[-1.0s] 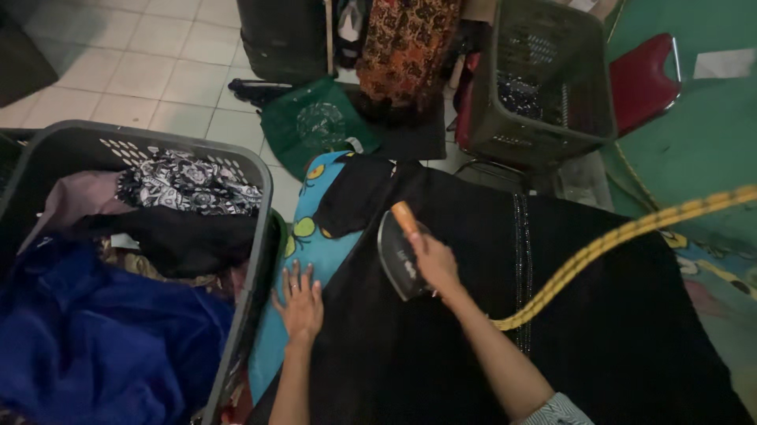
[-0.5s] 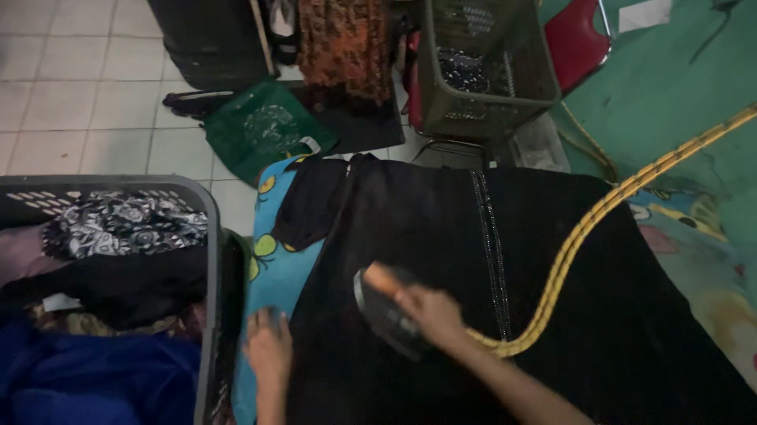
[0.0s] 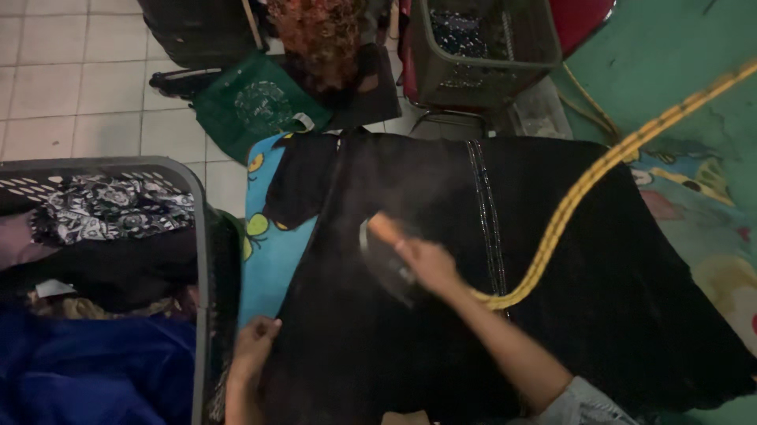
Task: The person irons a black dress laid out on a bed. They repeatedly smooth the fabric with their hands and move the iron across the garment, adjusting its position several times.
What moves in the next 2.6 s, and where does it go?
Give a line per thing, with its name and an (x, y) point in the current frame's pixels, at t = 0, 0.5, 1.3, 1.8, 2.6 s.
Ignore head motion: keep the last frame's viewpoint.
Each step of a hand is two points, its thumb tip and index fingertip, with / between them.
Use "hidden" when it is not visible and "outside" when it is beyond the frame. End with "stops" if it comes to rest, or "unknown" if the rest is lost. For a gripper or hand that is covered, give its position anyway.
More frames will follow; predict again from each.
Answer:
steam iron with orange handle and yellow hose: (392, 257) (417, 361) (568, 229) (538, 238) (584, 263)
left hand: (278, 321)/(274, 326) (321, 268)/(304, 250) (318, 261)/(284, 245) (329, 263)/(295, 239) (325, 257)/(293, 235)
right hand: (399, 246)/(401, 255) (416, 361)/(426, 367) (587, 209)/(579, 222) (556, 218)/(551, 226) (606, 258)/(603, 264)

